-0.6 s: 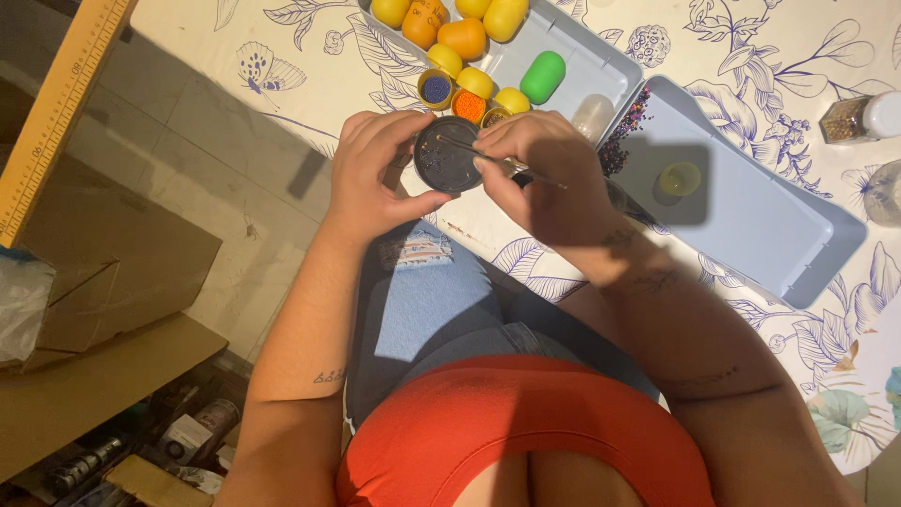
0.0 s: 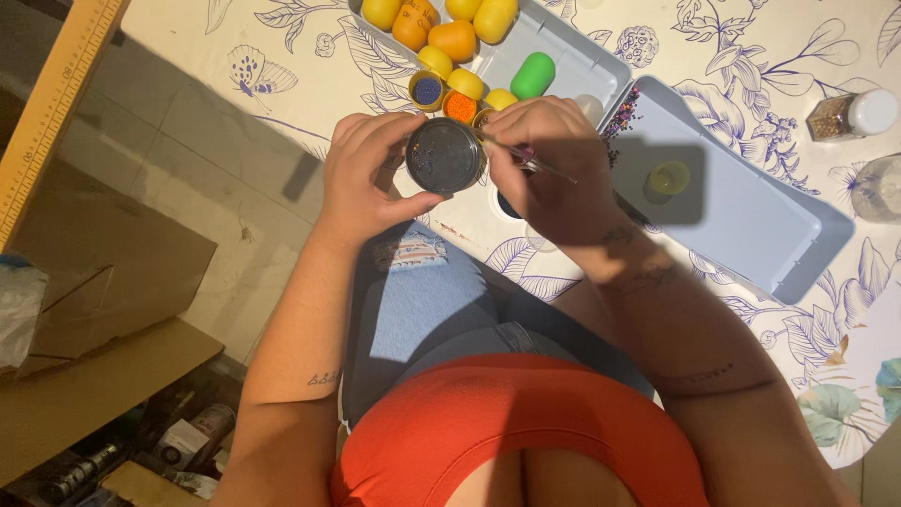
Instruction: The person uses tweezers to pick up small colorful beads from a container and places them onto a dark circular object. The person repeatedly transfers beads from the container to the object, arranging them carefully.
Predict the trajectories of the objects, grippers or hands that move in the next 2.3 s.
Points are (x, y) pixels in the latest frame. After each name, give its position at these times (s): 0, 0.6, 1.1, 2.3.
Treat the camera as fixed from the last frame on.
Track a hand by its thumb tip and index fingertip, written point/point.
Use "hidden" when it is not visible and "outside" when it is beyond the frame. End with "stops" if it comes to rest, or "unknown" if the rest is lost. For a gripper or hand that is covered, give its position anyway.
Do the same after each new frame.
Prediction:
metal tweezers: (525, 156) (494, 167) (482, 169) (520, 144)
right hand: (488, 143)/(495, 146) (472, 162)/(482, 162) (460, 165)/(471, 162) (492, 129)/(505, 139)

